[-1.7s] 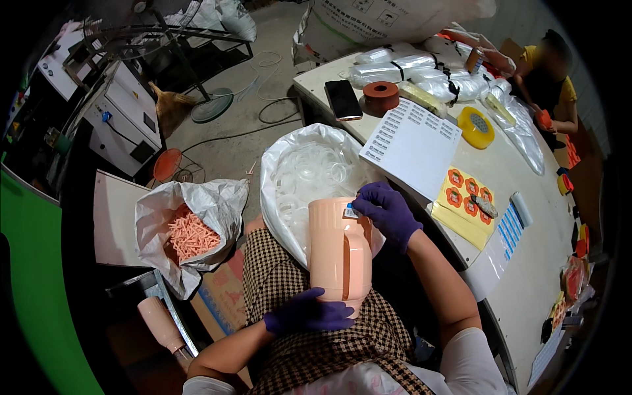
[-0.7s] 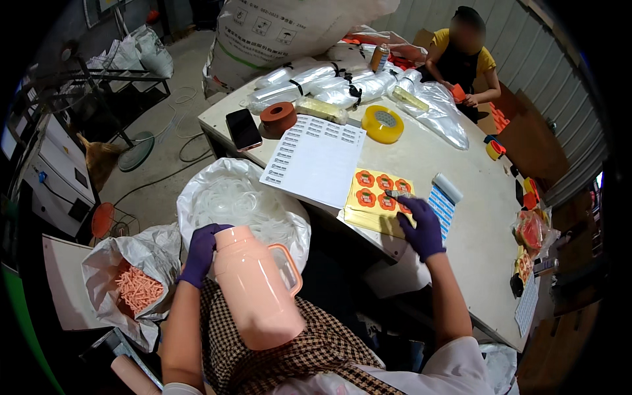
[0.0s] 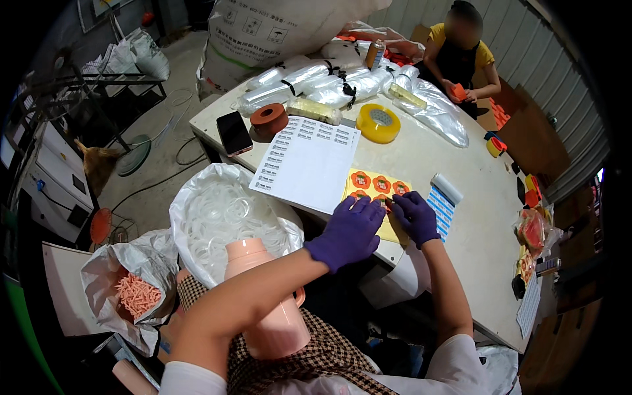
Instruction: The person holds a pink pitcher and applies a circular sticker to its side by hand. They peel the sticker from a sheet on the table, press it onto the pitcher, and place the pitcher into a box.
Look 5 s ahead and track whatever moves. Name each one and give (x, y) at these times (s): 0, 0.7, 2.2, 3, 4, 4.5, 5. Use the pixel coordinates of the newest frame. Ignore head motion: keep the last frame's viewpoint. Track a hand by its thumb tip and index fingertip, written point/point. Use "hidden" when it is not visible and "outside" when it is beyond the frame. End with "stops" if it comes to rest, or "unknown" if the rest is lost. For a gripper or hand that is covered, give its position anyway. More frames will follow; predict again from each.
pink pitcher: (267, 304) (267, 304) (260, 302) (264, 302) (289, 304) stops
small knife with wrapped handle: (394, 203) (451, 143) (347, 186) (316, 142) (304, 290) (320, 291) (318, 289)
orange flower-shaped sticker: (382, 184) (382, 184) (382, 184) (297, 306) hidden hidden hidden
left hand: (372, 239)/(378, 211) (365, 231)/(379, 217) (240, 255)/(235, 248) (245, 259)/(244, 243) (286, 236)/(290, 228) (293, 235)/(296, 228) (288, 236)/(292, 230)
right hand: (395, 207)/(395, 199) (447, 163)/(445, 152) (351, 196)/(351, 183) (311, 146)/(313, 143) (315, 303)/(303, 288) stops

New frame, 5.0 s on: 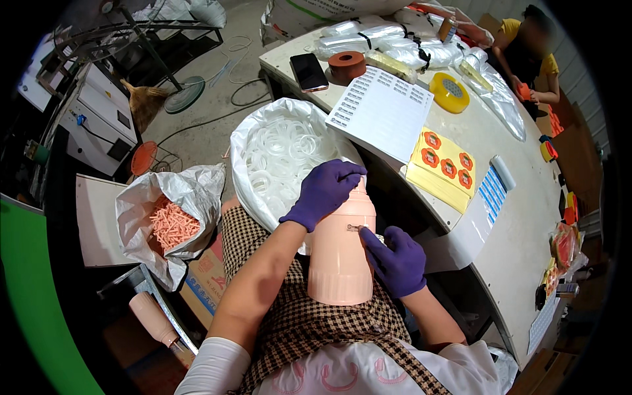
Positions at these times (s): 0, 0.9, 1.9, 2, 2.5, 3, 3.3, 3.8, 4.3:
pink pitcher: (343, 247) (333, 226) hidden hidden hidden hidden hidden hidden hidden
pink pitcher: (154, 319) (154, 319) (153, 308) (146, 302) (162, 296) (201, 274) (147, 230) (164, 259) (191, 262)
small knife with wrapped handle: (376, 237) (435, 141) stops
small clear printed label: (354, 228) (317, 203) hidden hidden hidden hidden hidden hidden hidden
left hand: (357, 177)/(360, 172) (280, 187)/(273, 166) (152, 336)/(164, 329) (144, 326)/(152, 323) (183, 305)/(155, 289) (262, 285)/(241, 261) (159, 237)/(126, 227) (193, 272)/(159, 248) (248, 280)/(214, 247)
right hand: (372, 251)/(366, 230) (371, 263)/(372, 233) (397, 194)/(392, 177) (400, 200)/(395, 184) (320, 257)/(308, 240) (248, 293)/(249, 278) (202, 277)/(179, 252) (303, 200)/(301, 191) (242, 272)/(225, 271)

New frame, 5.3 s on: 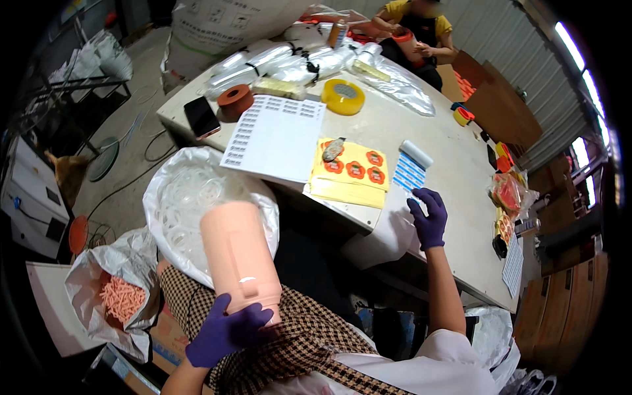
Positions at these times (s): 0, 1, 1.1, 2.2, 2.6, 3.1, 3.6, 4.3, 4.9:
pink pitcher: (240, 261) (247, 264) (246, 264) (244, 282) (244, 282) (244, 282) (244, 282) (238, 289) (241, 289)
small knife with wrapped handle: (334, 149) (334, 149) (334, 149) (334, 146) (358, 151) (343, 161) (377, 149) (276, 287) (302, 292)
orange flower-shaped sticker: (327, 146) (327, 146) (327, 146) (327, 146) (327, 146) (327, 146) (297, 200) (250, 288) (246, 289)
left hand: (241, 326)/(254, 316) (260, 327)/(286, 325) (257, 324)/(281, 321) (197, 244)/(204, 221) (345, 204)/(345, 176) (349, 212)/(342, 182) (315, 217)/(312, 190) (214, 255)/(214, 229) (235, 276)/(214, 226)
right hand: (407, 204)/(412, 192) (239, 218)/(239, 214) (236, 224)/(236, 219) (325, 149)/(340, 133) (354, 158)/(356, 142) (344, 170)/(342, 158) (371, 168)/(372, 144) (277, 296)/(261, 292) (311, 296)/(289, 277)

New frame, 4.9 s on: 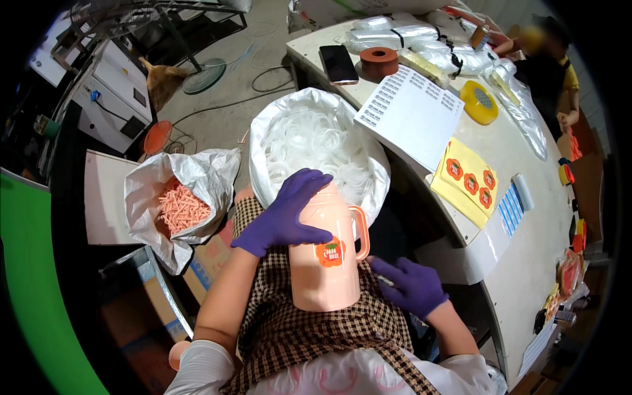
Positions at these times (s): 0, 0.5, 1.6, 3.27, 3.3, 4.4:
pink pitcher: (324, 249) (333, 249) (331, 235) (324, 246) (324, 244) hidden
pink pitcher: (179, 355) (179, 355) (179, 355) (179, 355) (179, 355) (206, 378)
small knife with wrapped handle: (383, 277) (442, 113) (433, 243) (466, 180) stops
orange flower-shaped sticker: (330, 252) (345, 251) (367, 244) hidden hidden hidden
left hand: (326, 235)/(326, 177) (412, 169)/(414, 136) (335, 167)/(340, 157) (301, 245)/(305, 167) (298, 241)/(301, 167) (192, 368)/(187, 368)
right hand: (388, 284)/(378, 257) (444, 120)/(443, 113) (424, 255)/(425, 232) (406, 246)/(424, 202) (393, 268)/(408, 219) (428, 190)/(419, 165)

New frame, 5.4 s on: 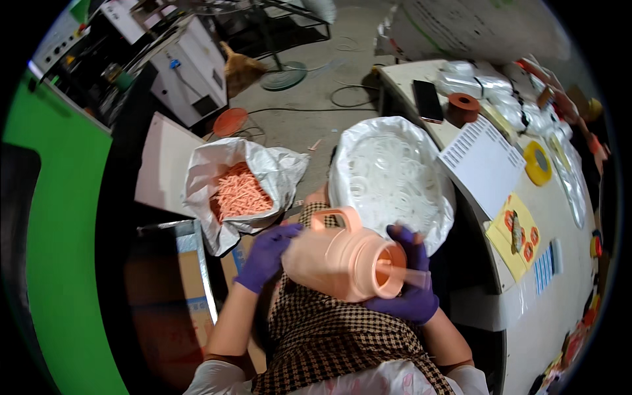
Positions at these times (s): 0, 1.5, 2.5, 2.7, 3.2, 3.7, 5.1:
pink pitcher: (341, 263) (183, 166) (289, 239) (290, 235) (311, 232) (388, 240) (392, 250)
left hand: (282, 239)/(285, 226) (186, 176)/(125, 177) (316, 259)/(294, 220) (328, 266)/(313, 224) (338, 270)/(332, 231) (348, 307)/(360, 296) (363, 298)/(382, 310)
right hand: (367, 304)/(416, 223) (367, 180)/(370, 173) (340, 269)/(331, 253) (319, 267)/(313, 260) (327, 281)/(320, 270) (532, 287)/(542, 281) (425, 215)/(426, 209)

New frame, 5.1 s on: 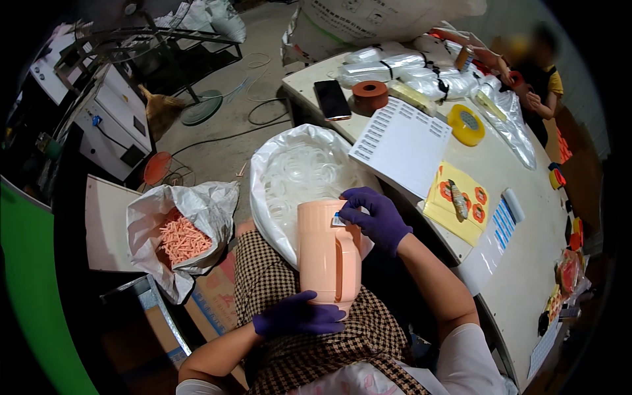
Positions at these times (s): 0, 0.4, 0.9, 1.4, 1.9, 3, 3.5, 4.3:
pink pitcher: (329, 257) (329, 258) (288, 290) (327, 270) (341, 270) (341, 270) (341, 270) (320, 279)
small knife with wrapped handle: (458, 200) (458, 200) (458, 200) (453, 190) (487, 219) (500, 200) (416, 267) (356, 302)
orange flower-shaped sticker: (480, 195) (480, 195) (480, 195) (480, 195) (480, 195) hidden (410, 250) (330, 289)
small blue and white label: (339, 219) (334, 216) (338, 272) hidden hidden hidden hidden hidden
left hand: (316, 311)/(340, 316) (313, 308)/(336, 312) (270, 267)/(275, 258) (305, 217)/(322, 204) (460, 245)/(473, 216) (456, 246)/(465, 219) (368, 207)/(365, 188) (321, 220)/(326, 211)
right hand: (345, 216)/(347, 209) (337, 218)/(339, 198) (349, 283)/(342, 268) (452, 201)/(459, 188) (486, 223)/(488, 215) (503, 202)/(499, 195) (413, 281)/(415, 265) (354, 310)/(345, 299)

